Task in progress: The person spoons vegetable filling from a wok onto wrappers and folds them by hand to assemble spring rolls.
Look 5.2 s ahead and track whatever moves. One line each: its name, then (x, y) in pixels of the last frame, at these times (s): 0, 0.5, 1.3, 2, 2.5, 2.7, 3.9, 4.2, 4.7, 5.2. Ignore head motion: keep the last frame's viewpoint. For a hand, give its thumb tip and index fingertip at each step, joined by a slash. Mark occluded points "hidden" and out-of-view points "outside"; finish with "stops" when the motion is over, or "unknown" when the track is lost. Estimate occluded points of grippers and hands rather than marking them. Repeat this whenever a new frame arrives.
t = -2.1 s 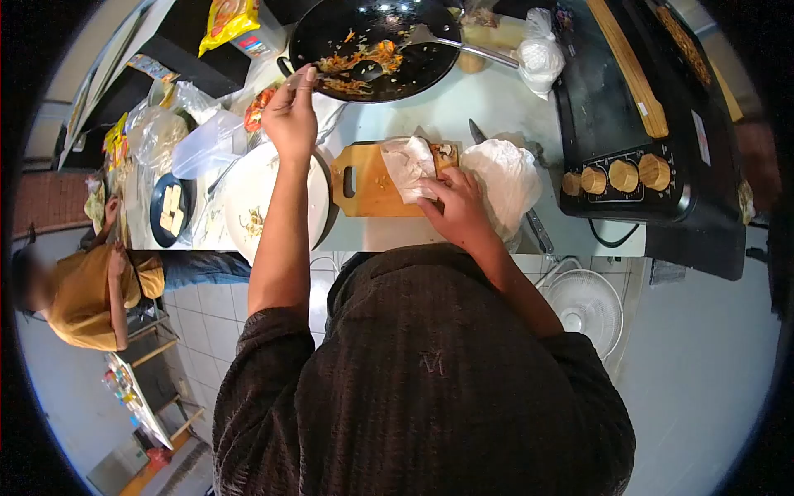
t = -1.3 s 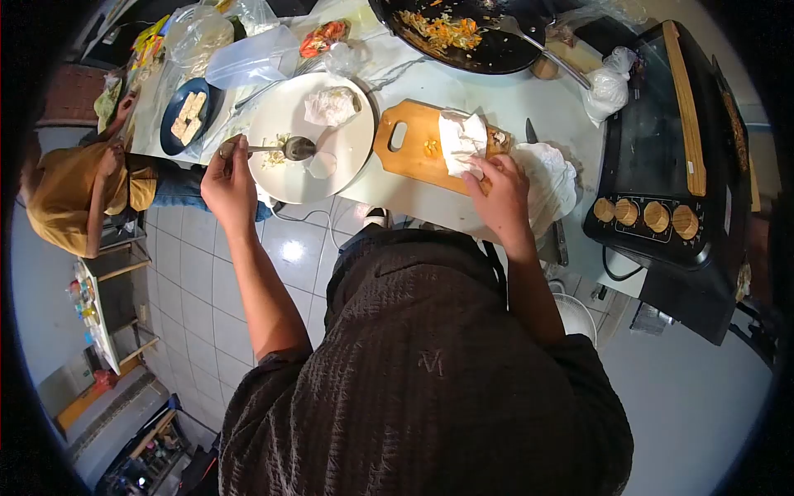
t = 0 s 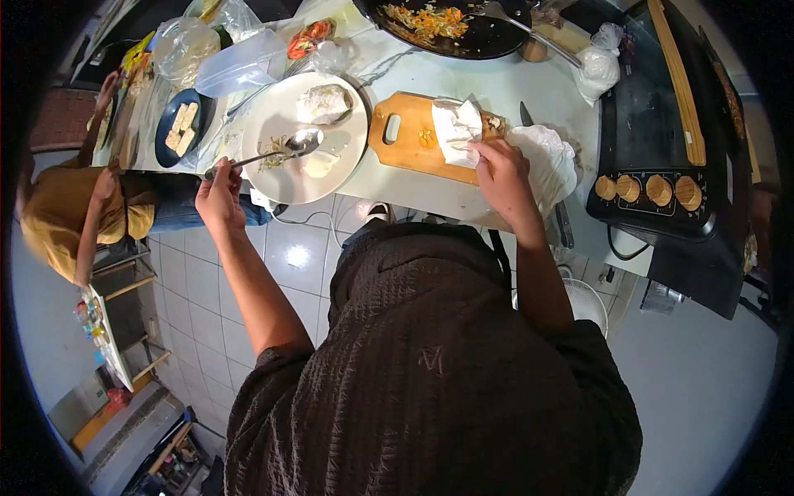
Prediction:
metal spoon: (268, 155) (292, 140) (419, 124) (433, 128) (448, 133) (446, 133) (337, 109) (363, 39) (424, 43) (433, 51)
left hand: (223, 160)/(225, 161) (248, 140)/(248, 140) (396, 104)/(396, 102) (420, 124)/(423, 118) (437, 133)/(442, 127) (433, 132)/(437, 127) (289, 109)/(293, 104) (321, 41)/(320, 34) (418, 65)/(429, 51) (446, 121)/(425, 110)

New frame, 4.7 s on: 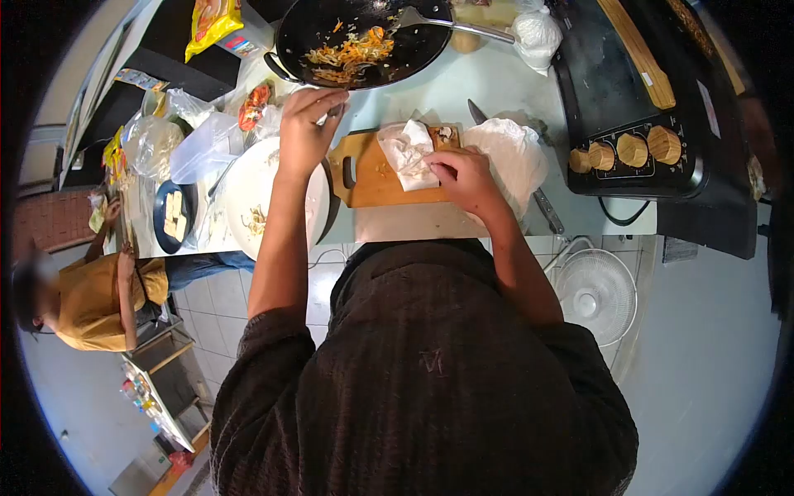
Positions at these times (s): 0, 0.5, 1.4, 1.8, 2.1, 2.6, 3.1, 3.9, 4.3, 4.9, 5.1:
folded white spring roll: (408, 154) (409, 155) (421, 172) (419, 175) (419, 178) (423, 177) (429, 173) (429, 177) stops
left hand: (342, 111)/(345, 94) (393, 151)/(371, 146) (401, 185)/(405, 177) (406, 200)/(410, 192) (411, 181)/(410, 162) (412, 194)/(407, 173) (411, 195)/(413, 172) (418, 186)/(412, 162) (418, 194)/(409, 170) (417, 190)/(408, 165) (418, 184)/(411, 162)
right hand: (433, 166)/(431, 161) (435, 165)/(432, 159) (439, 173)/(439, 163) (439, 173)/(435, 163) (429, 181)/(432, 162) (426, 187)/(427, 170) (441, 188)/(434, 168) (438, 190)/(452, 170) (434, 194)/(444, 170) (436, 184)/(445, 164) (438, 182)/(447, 168)

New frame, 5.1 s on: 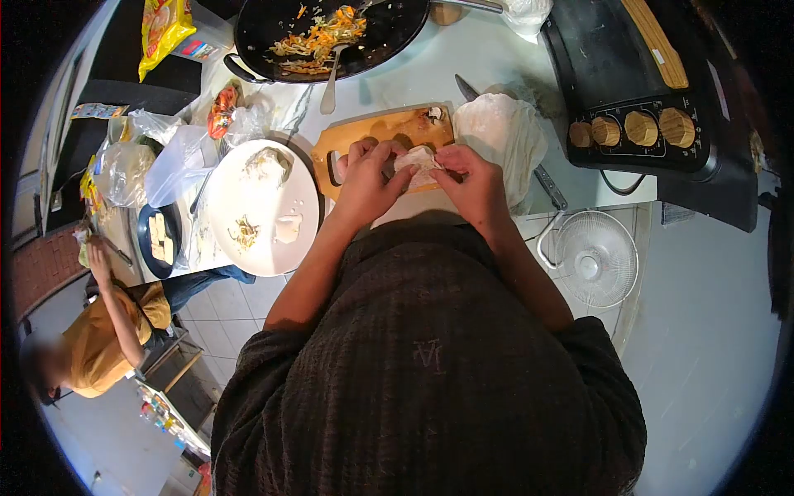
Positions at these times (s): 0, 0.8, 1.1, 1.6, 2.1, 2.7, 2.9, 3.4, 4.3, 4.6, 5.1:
folded white spring roll: (417, 166) (420, 164) (398, 163) (247, 174) (236, 183) (248, 182) (265, 171) stops
thin round white wrapper: (501, 138) (501, 138) (501, 138) (501, 138) (501, 138) (501, 138) (501, 138) (501, 138) (521, 147) (518, 137) (506, 136)
left hand: (412, 175)/(401, 151) (416, 171)/(411, 152) (392, 175)/(383, 160) (234, 187)/(235, 182) (220, 194)/(214, 189) (206, 200)/(206, 198) (209, 192)/(211, 190) (312, 133)/(316, 140) (366, 139)/(356, 132) (354, 159)/(345, 146) (339, 158)/(334, 147)
right hand: (433, 170)/(441, 154) (425, 174)/(432, 145) (402, 177)/(405, 142) (239, 185)/(229, 169) (223, 188)/(213, 181) (226, 180)/(218, 175) (244, 176)/(238, 167) (477, 117)/(486, 100) (540, 118)/(538, 115) (542, 100)/(541, 98) (552, 103)/(544, 96)

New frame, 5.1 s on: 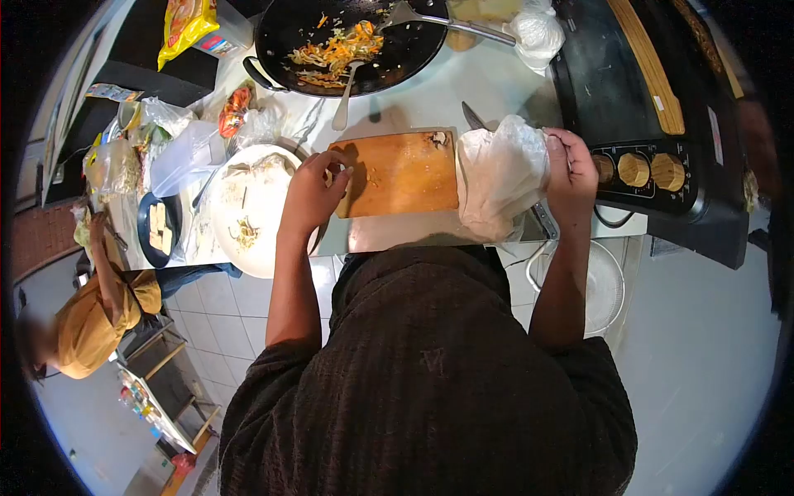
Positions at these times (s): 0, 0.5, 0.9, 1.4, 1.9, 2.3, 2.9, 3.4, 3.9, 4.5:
metal spoon: (347, 92) (347, 92) (347, 92) (347, 92) (351, 85) (384, 55) (410, 14) (388, 83) (356, 65) (350, 33)
thin round white wrapper: (504, 174) (513, 190) (488, 187) (464, 191) stops
wooden cutting board: (391, 174) (391, 174) (391, 174) (391, 174) (385, 173) (385, 175) (358, 151) (358, 79) (340, 78) (336, 82)
left hand: (345, 173)/(341, 162) (414, 176)/(412, 151) (394, 174)/(392, 151) (331, 173)/(321, 162) (331, 172)/(313, 162) (333, 169)/(330, 161) (261, 142)/(279, 140) (268, 89)/(286, 89) (255, 93)/(271, 91) (259, 93)/(275, 93)
right hand: (552, 141)/(545, 133) (556, 159)/(547, 142) (544, 140)/(533, 132) (404, 139)/(408, 114) (346, 117)/(332, 103) (386, 77)/(379, 58) (483, 26)/(462, 14) (466, 118)/(434, 102) (406, 91)/(384, 73) (384, 59)/(360, 48)

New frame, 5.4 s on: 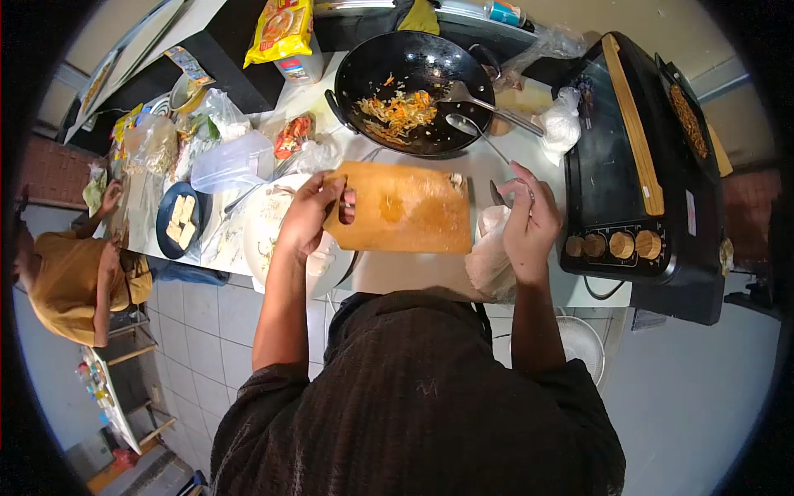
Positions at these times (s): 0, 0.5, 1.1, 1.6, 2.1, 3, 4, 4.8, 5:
metal spoon: (488, 141) (497, 169) (454, 151) (434, 148) (437, 155) stops
thin round white wrapper: (496, 253) (496, 253) (496, 253) (496, 253) (507, 249) (518, 263) (470, 243) (461, 238) (453, 235)
wooden cutting board: (399, 208) (412, 213) (415, 208) (417, 221) stops
left hand: (339, 181)/(347, 177) (369, 183)/(374, 179) (380, 182)/(368, 177) (373, 187)/(363, 177) (373, 199)/(383, 171) (457, 262)/(473, 222) (428, 231)/(429, 229) (418, 205)/(427, 211) (410, 200)/(428, 199)
right hand: (520, 190)/(512, 166) (526, 214)/(523, 192) (473, 184)/(469, 168) (440, 181)/(437, 159) (522, 218)/(537, 200) (530, 261)/(543, 251) (510, 225)/(506, 227) (505, 221)/(492, 220) (501, 234)/(487, 220)

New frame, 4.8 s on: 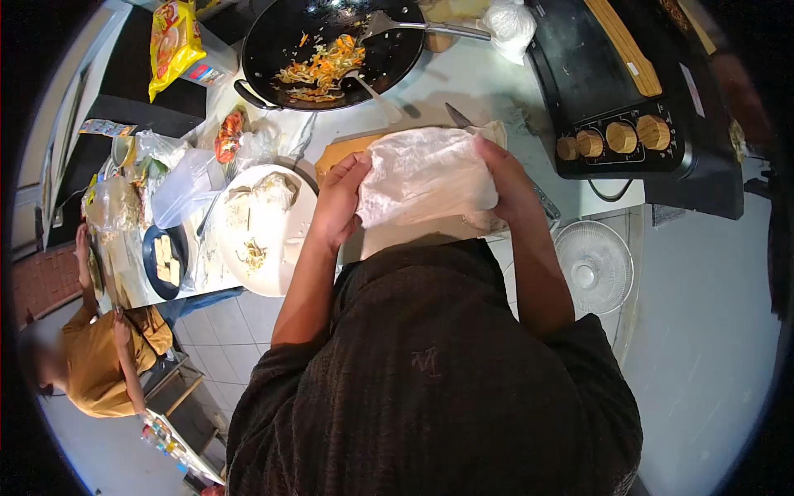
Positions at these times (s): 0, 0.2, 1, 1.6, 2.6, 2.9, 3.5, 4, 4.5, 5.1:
metal spoon: (373, 94) (373, 94) (373, 94) (373, 94) (369, 88) (365, 67) (327, 65) (336, 64) (338, 78) (336, 58)
thin round white wrapper: (426, 176) (414, 175) (425, 183) (415, 162) (404, 166) stops
left hand: (365, 156)/(378, 158) (352, 154)/(374, 146) (366, 172)/(387, 163) (369, 153)/(367, 156) (286, 128)/(285, 139) (245, 96)/(236, 109) (243, 91)/(244, 102) (249, 91)/(249, 109) (257, 83)/(261, 104) (258, 88)/(261, 109)
right hand: (473, 141)/(460, 143) (470, 157)/(452, 145) (468, 165)/(459, 157) (451, 134)/(453, 126) (382, 121)/(367, 95) (373, 83)/(370, 68) (320, 61)/(310, 54) (338, 64)/(339, 57) (358, 64)/(355, 76) (371, 40)/(359, 53)

